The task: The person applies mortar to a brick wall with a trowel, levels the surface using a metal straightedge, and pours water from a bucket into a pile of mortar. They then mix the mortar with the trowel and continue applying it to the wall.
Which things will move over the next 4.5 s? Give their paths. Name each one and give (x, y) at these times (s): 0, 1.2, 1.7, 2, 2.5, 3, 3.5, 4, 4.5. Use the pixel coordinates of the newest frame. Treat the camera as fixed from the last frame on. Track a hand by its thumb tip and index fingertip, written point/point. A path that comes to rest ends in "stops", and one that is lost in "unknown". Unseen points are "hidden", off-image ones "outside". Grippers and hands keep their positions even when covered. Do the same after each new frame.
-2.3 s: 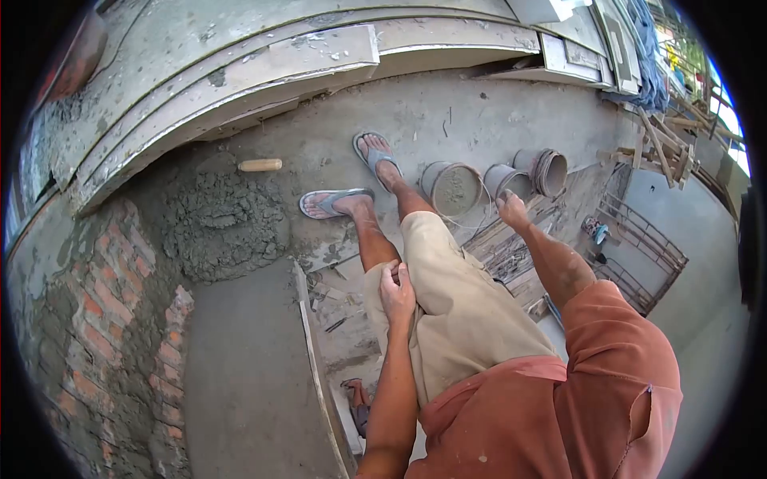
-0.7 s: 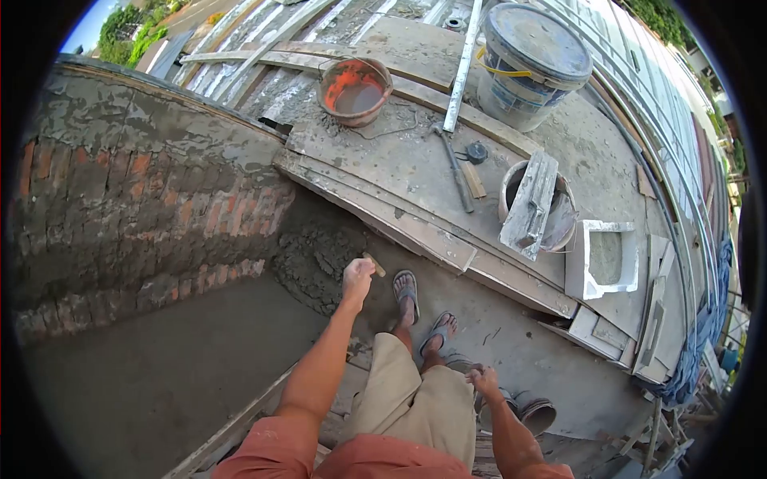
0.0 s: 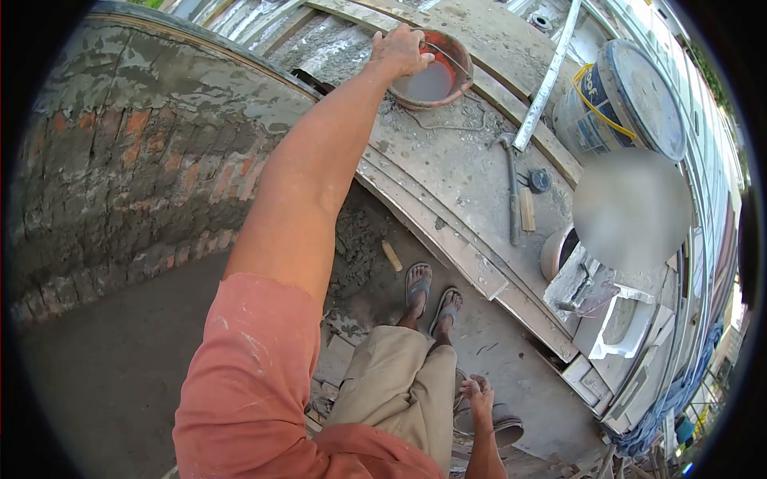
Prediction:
orange bucket with wire handle: (429, 69) (375, 304) (336, 281) (330, 275) (326, 273) (322, 272) (319, 269) (400, 134) (458, 86)
left hand: (432, 58)/(419, 41) (354, 325)/(360, 335) (310, 297)/(313, 303) (307, 291)/(310, 297) (306, 287)/(310, 291) (305, 286)/(309, 293) (300, 290)/(302, 302) (350, 287)/(338, 266) (430, 347)/(423, 356)
right hand: (473, 382)/(470, 377) (407, 316)/(411, 315) (342, 291)/(350, 292) (340, 286)/(344, 290) (335, 285)/(340, 285) (332, 286)/(340, 287) (354, 296)/(358, 295) (425, 177)/(425, 168) (492, 112)/(488, 113)

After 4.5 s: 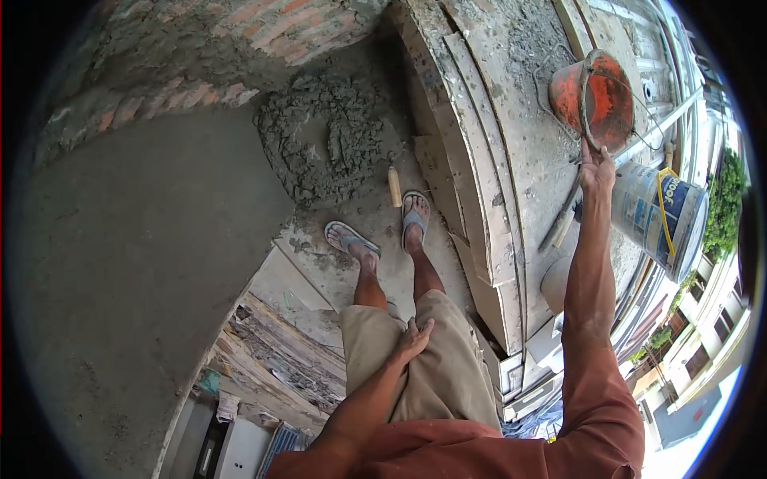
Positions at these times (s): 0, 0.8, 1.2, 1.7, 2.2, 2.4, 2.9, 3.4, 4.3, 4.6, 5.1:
trowel with wooden handle: (392, 169) (393, 165) (404, 114) (370, 130) (362, 111) (366, 128) (353, 149) (401, 186) (378, 204) (371, 217) (355, 205)
left hand: (433, 319)/(408, 318) (427, 293)/(409, 309) (419, 275)/(410, 298) unknown
right hand: (604, 147)/(598, 142) (389, 187)/(400, 180) (396, 133)/(407, 125) (371, 151)/(375, 134) (367, 130)/(370, 122) (377, 145)/(376, 132) (355, 171)/(357, 164) (394, 204)/(398, 196) (384, 220)/(390, 204) (373, 232)/(382, 223) (355, 218)/(365, 212)

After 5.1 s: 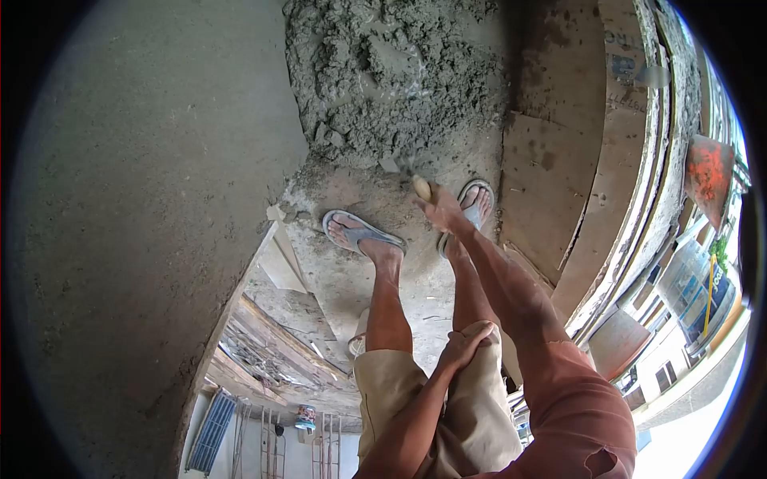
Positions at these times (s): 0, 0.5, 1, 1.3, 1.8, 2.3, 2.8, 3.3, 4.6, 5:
trowel with wooden handle: (413, 178) (425, 78) (378, 176) (386, 66) (438, 61) (449, 62) (447, 122) outside (378, 9) outside
left hand: (492, 326)/(465, 338) (493, 320)/(459, 335) (490, 321)/(474, 330) (490, 318)/(474, 340) (490, 321)/(457, 336) (496, 317)/(456, 335) (500, 315)/(459, 332) (495, 310)/(459, 330) (504, 303)/(462, 326) (504, 301)/(464, 327)
right hand: (410, 198)/(421, 191) (438, 101)/(445, 120) (377, 196)/(391, 184) (381, 71)/(375, 89) (450, 81)/(451, 75) (441, 91)/(449, 78) (436, 149)/(443, 135) outside (396, 13)/(391, 9) outside

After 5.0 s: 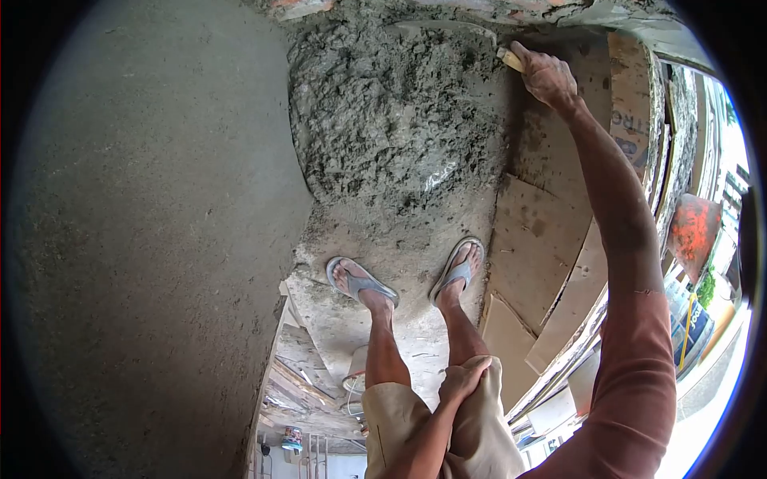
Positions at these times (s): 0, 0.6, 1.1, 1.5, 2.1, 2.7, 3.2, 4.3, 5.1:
trowel with wooden handle: (499, 51) (461, 101) (442, 101) (397, 71) (473, 129) (425, 200) (414, 173) (404, 142) (389, 165)
left hand: (490, 358)/(453, 375) (490, 360)/(451, 373) (490, 358)/(452, 375) (489, 360)/(452, 375) (484, 365)/(447, 378) (470, 376)/(444, 376) (478, 368)/(447, 376) stops
right hand: (525, 65)/(513, 50) (499, 110)/(483, 94) (461, 120)/(449, 102) (422, 83)/(417, 76) (466, 159)/(467, 141) (411, 230)/(415, 216) (414, 206)/(427, 194) (411, 185)/(420, 172) (377, 187)/(388, 179)

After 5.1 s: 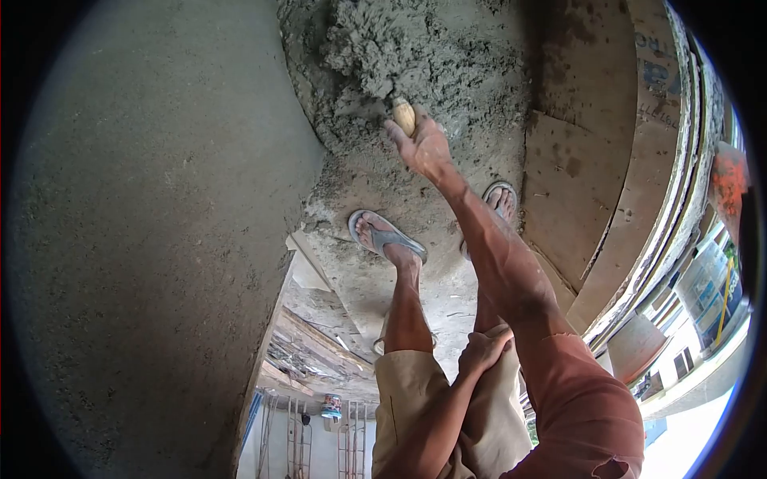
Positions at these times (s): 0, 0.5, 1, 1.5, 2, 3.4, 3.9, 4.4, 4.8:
trowel with wooden handle: (398, 101) (430, 162) (379, 122) (453, 174) (448, 83) (431, 121) (462, 78) (500, 137) (425, 86)
right hand: (387, 125)/(399, 116) (435, 200)/(446, 184) (372, 140)/(378, 150) (472, 190)/(457, 211) (434, 99)/(451, 99) (415, 146)/(421, 131) (484, 107)/(485, 98) (495, 181)/(503, 167) (417, 120)/(420, 104)

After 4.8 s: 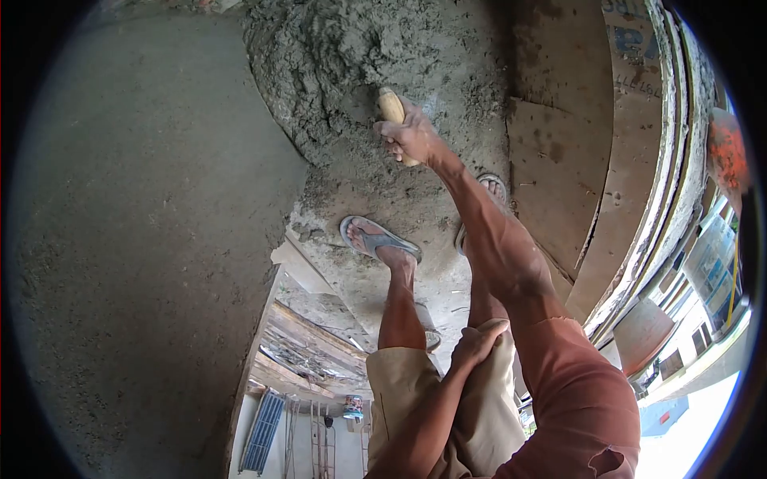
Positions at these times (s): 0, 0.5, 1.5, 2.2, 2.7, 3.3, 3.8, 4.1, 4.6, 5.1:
trowel with wooden handle: (385, 91) (448, 145) (475, 150) (397, 103) (442, 58) (397, 154) (389, 102) (400, 213) (417, 73) (396, 132)
left hand: (501, 323)/(471, 335) (506, 322)/(470, 334) (503, 323)/(468, 335) (503, 326)/(497, 325) (503, 322)/(474, 333) (492, 327)/(480, 326) (503, 321)/(467, 333) (503, 328)/(497, 320) (498, 326)/(474, 336) (507, 322)/(504, 321)
right hand: (379, 126)/(384, 109) (445, 169)/(462, 156) (476, 171)/(489, 163) (392, 115)/(393, 129) (440, 94)/(458, 86) (391, 187)/(395, 170) (413, 130)/(419, 115) (406, 235)/(412, 215) (393, 111)/(396, 116) (393, 158)/(405, 157)

